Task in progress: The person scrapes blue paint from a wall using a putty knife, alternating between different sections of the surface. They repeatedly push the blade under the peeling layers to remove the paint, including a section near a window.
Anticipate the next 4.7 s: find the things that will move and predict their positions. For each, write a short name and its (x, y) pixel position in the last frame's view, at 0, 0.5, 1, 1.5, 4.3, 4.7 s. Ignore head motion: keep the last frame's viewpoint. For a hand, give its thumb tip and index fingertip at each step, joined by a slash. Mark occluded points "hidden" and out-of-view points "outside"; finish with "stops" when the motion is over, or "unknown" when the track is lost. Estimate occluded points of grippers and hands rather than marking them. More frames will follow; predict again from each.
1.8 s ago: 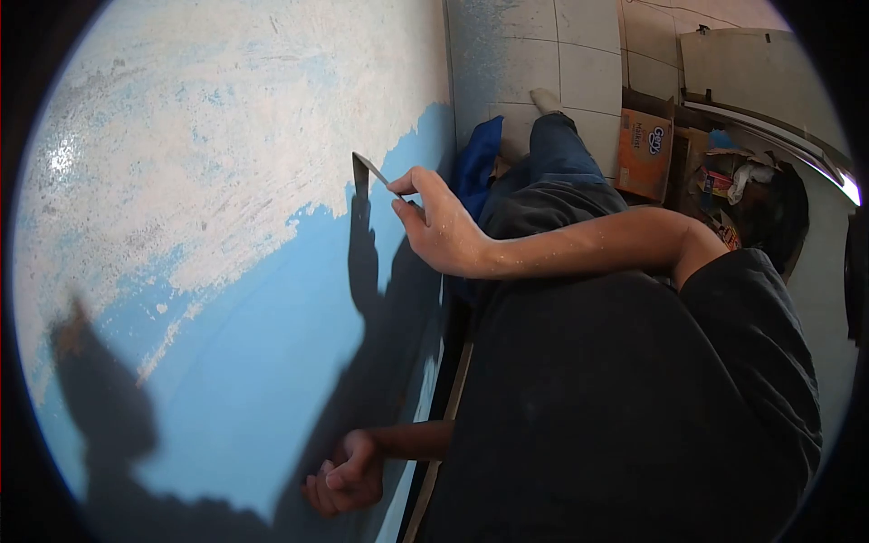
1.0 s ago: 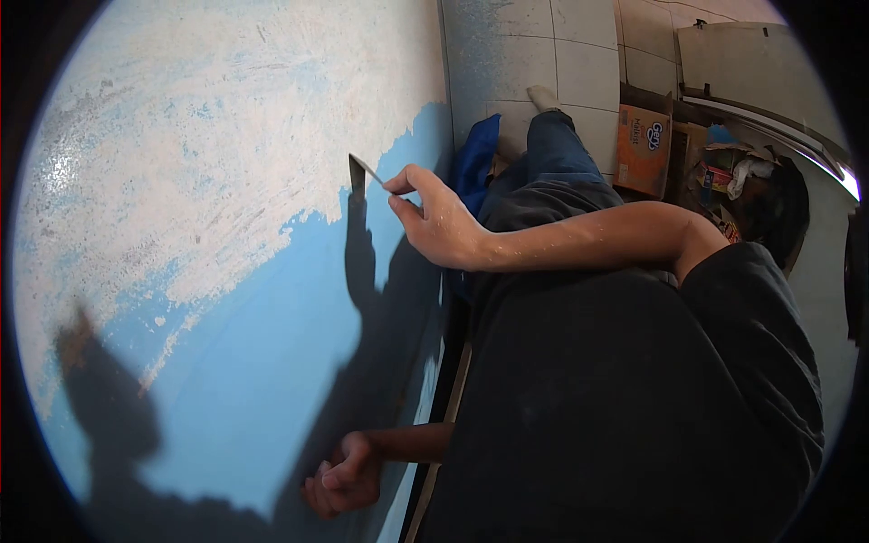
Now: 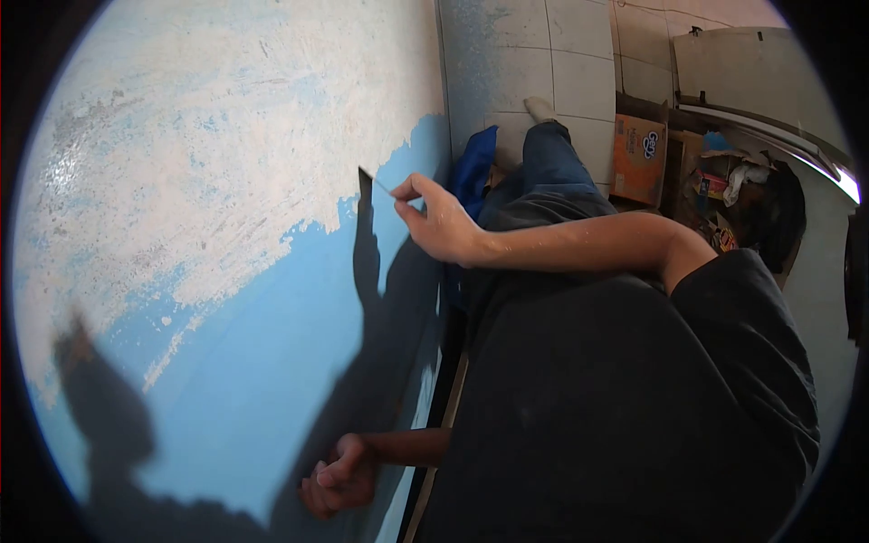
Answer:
metal putty knife: (388, 191) (396, 226) (399, 229) (394, 236) hidden (420, 213)
left hand: (319, 483)/(319, 464) (415, 263)/(414, 236) (397, 216)/(425, 203) (387, 225)/(411, 209) unknown
right hand: (399, 204)/(398, 197) (430, 241)/(403, 192) unknown

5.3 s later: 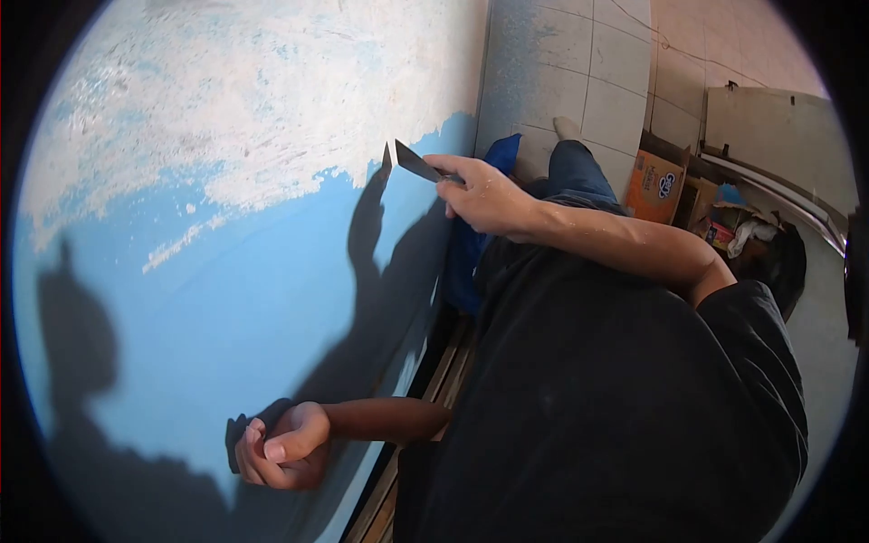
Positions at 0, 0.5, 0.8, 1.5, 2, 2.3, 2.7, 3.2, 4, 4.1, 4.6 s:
metal putty knife: (434, 174) (417, 186) (427, 184) (426, 172) (422, 175) (425, 176) (428, 171) (435, 161) (430, 169) (436, 159) (424, 172)
left hand: (265, 458)/(246, 435) (272, 459)/(263, 431) (270, 462)/(266, 423) (269, 461)/(267, 415) (260, 461)/(265, 414) (261, 457)/(265, 412) (258, 456)/(264, 410) (258, 448)/(266, 407) (252, 441)/(265, 400) stops
right hand: (437, 185)/(424, 165) (421, 205)/(419, 176) (440, 201)/(431, 175) (426, 179)/(426, 169) (417, 181)/(422, 169) (419, 185)/(425, 172) (420, 183)/(426, 171) (425, 177)/(430, 166) (424, 175)/(433, 169) (426, 173)/(435, 166) (418, 182)/(427, 173)

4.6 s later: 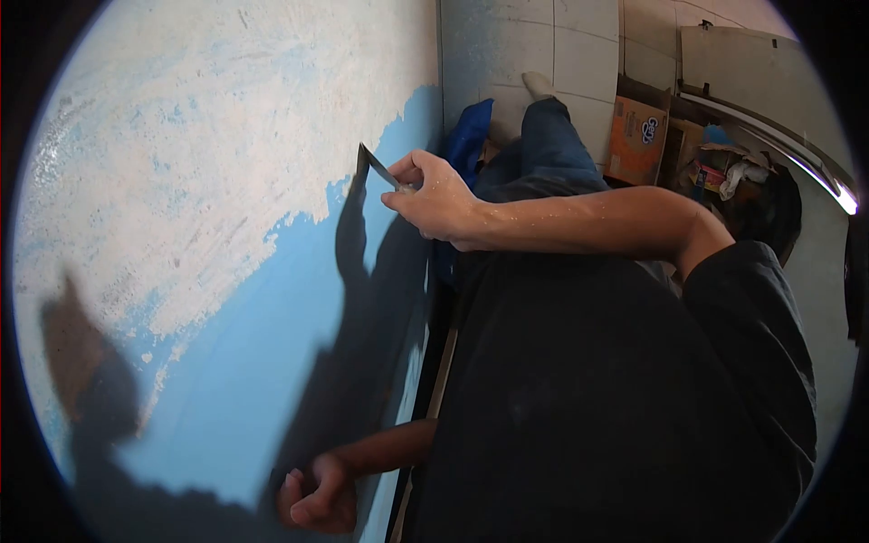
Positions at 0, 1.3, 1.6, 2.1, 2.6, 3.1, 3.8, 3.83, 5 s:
left hand: (291, 521)/(288, 473) (288, 520)/(288, 472) (288, 523)/(287, 473) (288, 524)/(286, 474) (288, 524)/(286, 473) (289, 524)/(286, 475) (289, 525)/(287, 475) (290, 525)/(287, 474) (276, 504)/(277, 469)
right hand: (387, 194)/(395, 178) (387, 201)/(396, 186) (388, 204)/(398, 188) (391, 197)/(398, 182) (383, 206)/(391, 181) (397, 212)/(396, 188) (389, 208)/(394, 187) (391, 208)/(395, 187) (399, 195)/(398, 179)

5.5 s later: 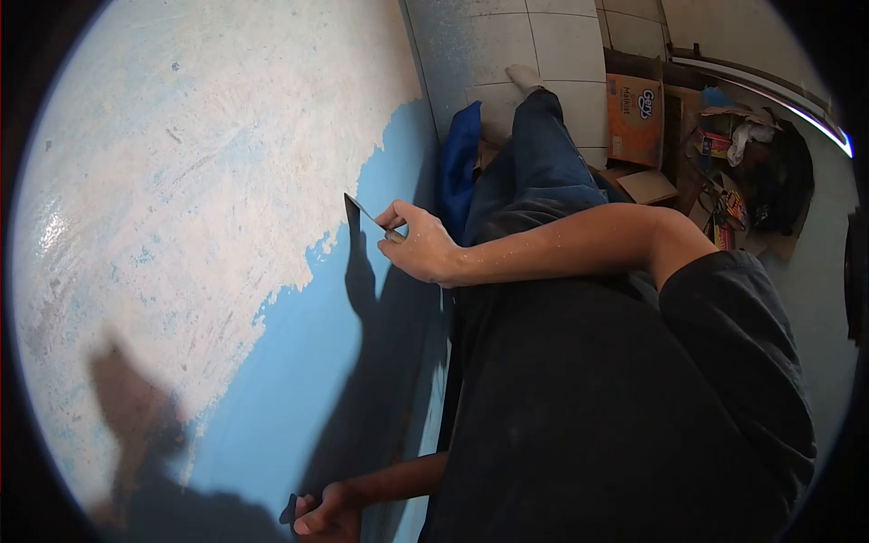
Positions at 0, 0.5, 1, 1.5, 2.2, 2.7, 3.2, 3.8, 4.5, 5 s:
metal putty knife: (377, 224) (377, 220) (382, 213) (381, 190) (381, 188) (382, 201) (383, 184) (384, 179) (378, 201) (373, 211)
left hand: (290, 531)/(295, 501) (289, 528)/(293, 499) (286, 528)/(293, 499) (288, 529)/(295, 499) (294, 528)/(303, 501) (292, 526)/(299, 503) (273, 524)/(292, 500) stops
right hand: (382, 243)/(383, 228) (380, 235)/(382, 223) (386, 225)/(387, 214) (383, 215)/(385, 202) (383, 207)/(387, 195) (386, 212)/(390, 203) (386, 194)/(391, 197) (388, 185)/(393, 189) (378, 209)/(385, 207) (376, 223)/(381, 218)

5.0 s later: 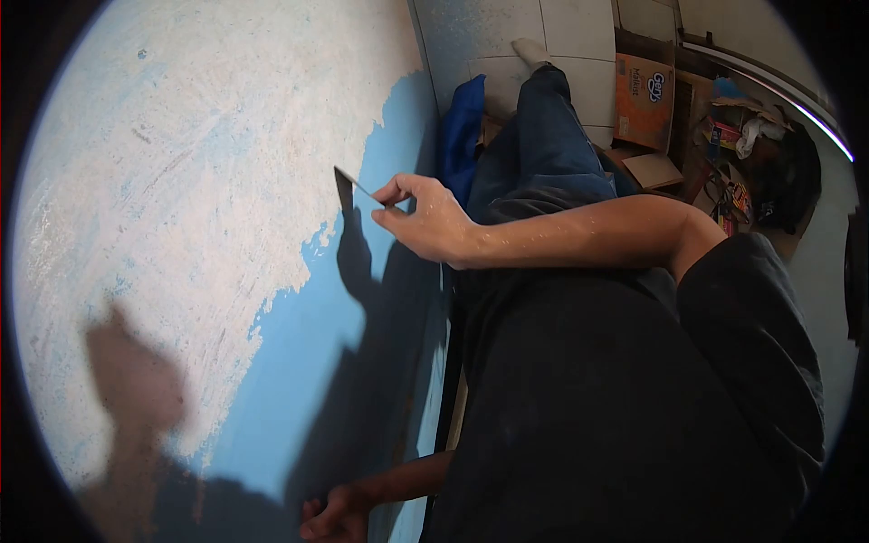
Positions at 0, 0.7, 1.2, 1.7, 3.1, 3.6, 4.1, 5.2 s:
metal putty knife: (375, 198) (373, 200) (383, 160) (386, 155) (401, 141) (399, 136) (399, 149) (404, 138)
left hand: (290, 533)/(297, 505) (295, 535)/(303, 504) outside/(310, 508) (299, 539)/(308, 511) (292, 530)/(304, 508) (292, 526)/(304, 506) (293, 516)/(308, 494) (285, 519)/(298, 501)
right hand: (379, 212)/(383, 205) (384, 210)/(390, 204) (388, 177)/(387, 165) (388, 164)/(392, 159) (407, 148)/(404, 146) (406, 139)/(402, 138) (405, 154)/(404, 145) (411, 144)/(409, 140)

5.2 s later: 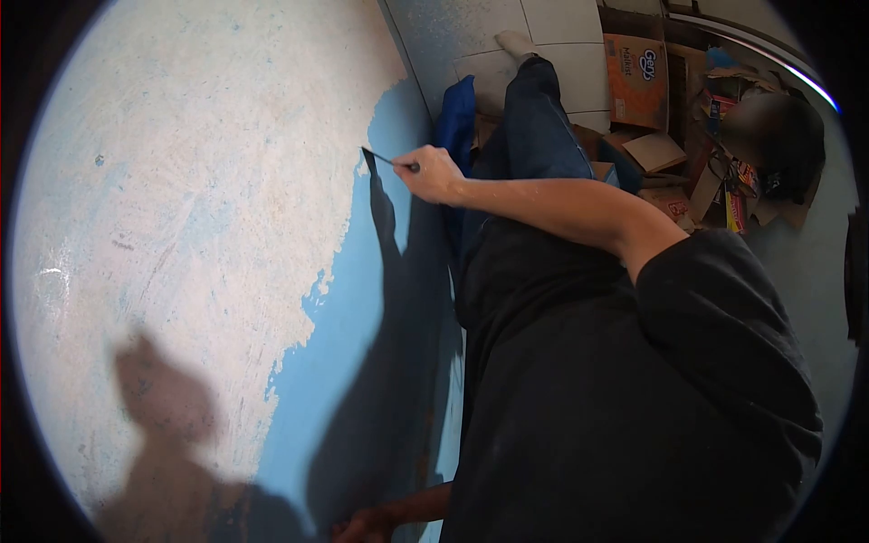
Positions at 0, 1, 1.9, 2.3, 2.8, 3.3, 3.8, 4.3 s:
metal putty knife: (392, 163) (388, 171) (390, 175) (392, 176) (390, 175) (386, 189) (385, 180) (386, 181)
right hand: (399, 169)/(398, 164) (397, 179)/(389, 174) (398, 179)/(392, 171) (401, 184)/(394, 175) (399, 182)/(391, 177) (398, 198)/(390, 191) (395, 190)/(387, 184) (396, 190)/(387, 181)

